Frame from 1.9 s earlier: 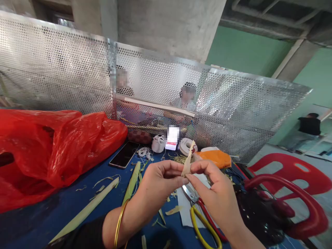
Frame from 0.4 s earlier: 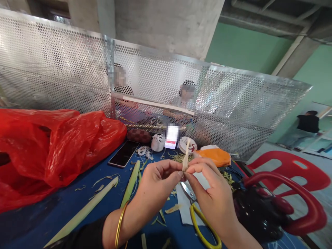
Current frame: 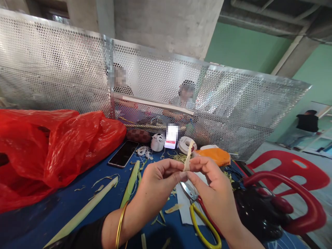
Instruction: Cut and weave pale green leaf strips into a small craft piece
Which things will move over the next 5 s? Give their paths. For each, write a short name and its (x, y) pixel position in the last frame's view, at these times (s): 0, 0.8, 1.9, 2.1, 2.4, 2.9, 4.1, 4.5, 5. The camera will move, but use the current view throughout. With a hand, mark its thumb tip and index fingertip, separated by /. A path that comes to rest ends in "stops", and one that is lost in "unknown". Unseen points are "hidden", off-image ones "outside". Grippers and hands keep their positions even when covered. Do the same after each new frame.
pale green leaf strip: (187, 163) (184, 164) (179, 164) (180, 164) (179, 163) (181, 163) (181, 162) (181, 162) (185, 163)
left hand: (190, 174)/(188, 172) (185, 175)/(189, 175) (184, 171)/(182, 180) (184, 172)/(182, 181) (184, 172)/(183, 179) (187, 169)/(186, 180) (183, 173)/(182, 178) (184, 173)/(182, 178) (187, 174)/(187, 180)
right hand: (190, 171)/(190, 166) (190, 169)/(192, 169) (190, 174)/(183, 176) (190, 174)/(184, 176) (190, 175)/(186, 176) (191, 171)/(190, 177) (190, 173)/(184, 174) (190, 173)/(184, 174) (189, 172)/(190, 177)

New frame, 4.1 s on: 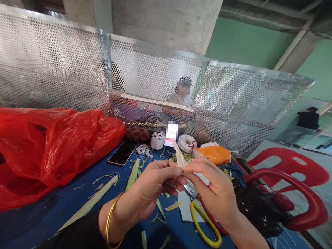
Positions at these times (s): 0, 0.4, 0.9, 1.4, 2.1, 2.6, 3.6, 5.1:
right hand: (190, 171)/(184, 172) (190, 171)/(184, 172) (189, 170)/(190, 176) (190, 170)/(190, 174) (188, 172)/(184, 172) (190, 171)/(184, 171) (189, 170)/(188, 173) (187, 171)/(184, 174)

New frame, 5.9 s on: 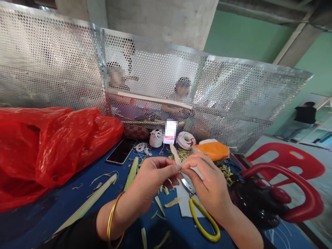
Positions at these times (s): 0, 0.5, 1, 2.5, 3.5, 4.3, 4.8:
pale green leaf strip: (177, 159) (177, 159) (178, 162) (176, 159) (177, 158) (182, 162) (185, 161)
left hand: (183, 167)/(181, 176) (180, 167)/(179, 173) (184, 171)/(184, 177) (179, 169)/(176, 172) (179, 168)/(178, 171) (179, 170)/(180, 170) (181, 171)/(182, 174)
right hand: (187, 166)/(185, 173) (186, 167)/(184, 171) (184, 168)/(183, 161) (184, 167)/(181, 167) (184, 167)/(180, 169) (182, 167)/(185, 172) (181, 165)/(184, 169)

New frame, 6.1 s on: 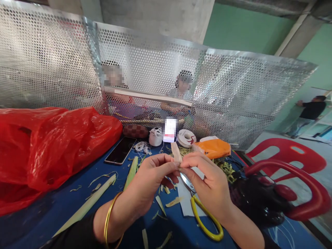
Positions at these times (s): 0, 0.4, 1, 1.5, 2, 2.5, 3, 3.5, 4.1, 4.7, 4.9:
pale green leaf strip: (177, 156) (181, 156) (179, 157) (179, 157) (181, 156) (180, 159) (180, 158) (177, 157) (181, 158) (184, 158) (184, 159)
left hand: (182, 162)/(177, 170) (181, 165)/(182, 169) (182, 163)/(180, 169) (181, 163)/(179, 174) (180, 166)/(181, 173) (186, 172)/(183, 173) (180, 165)/(180, 169) (180, 163)/(176, 171) (179, 166)/(180, 168) (186, 167)/(184, 169) (185, 168)/(184, 170)
right hand: (184, 166)/(181, 170) (184, 164)/(185, 170) (185, 165)/(181, 159) (185, 166)/(182, 169) (185, 164)/(185, 171) (184, 164)/(186, 168) (185, 162)/(185, 158) (184, 166)/(180, 167) (184, 166)/(184, 170) (186, 163)/(186, 169) (185, 163)/(188, 167)

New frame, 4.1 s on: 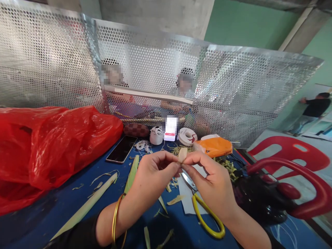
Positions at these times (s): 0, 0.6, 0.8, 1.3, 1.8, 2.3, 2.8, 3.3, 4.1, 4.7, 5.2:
left hand: (181, 164)/(181, 166) (187, 165)/(185, 167) (187, 166)/(185, 168) (182, 166)/(180, 170) (180, 162)/(177, 171) (180, 164)/(180, 164) (182, 167)/(182, 166) (181, 164)/(179, 168) (182, 162)/(179, 167) (178, 167)/(181, 167) (179, 167)/(180, 169)
right hand: (185, 165)/(185, 168) (187, 161)/(187, 167) (186, 162)/(189, 166) (184, 162)/(184, 156) (185, 163)/(182, 166) (185, 162)/(184, 167) (184, 163)/(182, 163) (186, 165)/(184, 164) (184, 164)/(183, 169) (183, 162)/(184, 167) (184, 163)/(184, 166)

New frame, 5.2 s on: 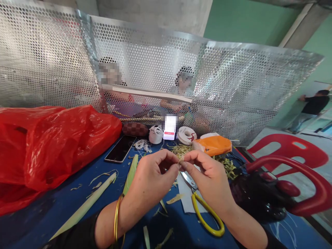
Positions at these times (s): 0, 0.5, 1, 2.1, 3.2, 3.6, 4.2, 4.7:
pale green leaf strip: (181, 162) (178, 161) (180, 160) (180, 164) (179, 163) (178, 165) (177, 176) outside
left hand: (178, 167)/(179, 168) (179, 163)/(178, 167) (182, 162)/(179, 166) (181, 167)/(182, 171) (178, 164)/(179, 168) (172, 168)/(177, 173) (171, 182)/(176, 190) outside
right hand: (183, 162)/(183, 165) (183, 163)/(181, 164) (184, 161)/(183, 166) (182, 162)/(183, 165) (185, 165)/(182, 168) (182, 165)/(181, 169) (180, 175)/(182, 187) outside

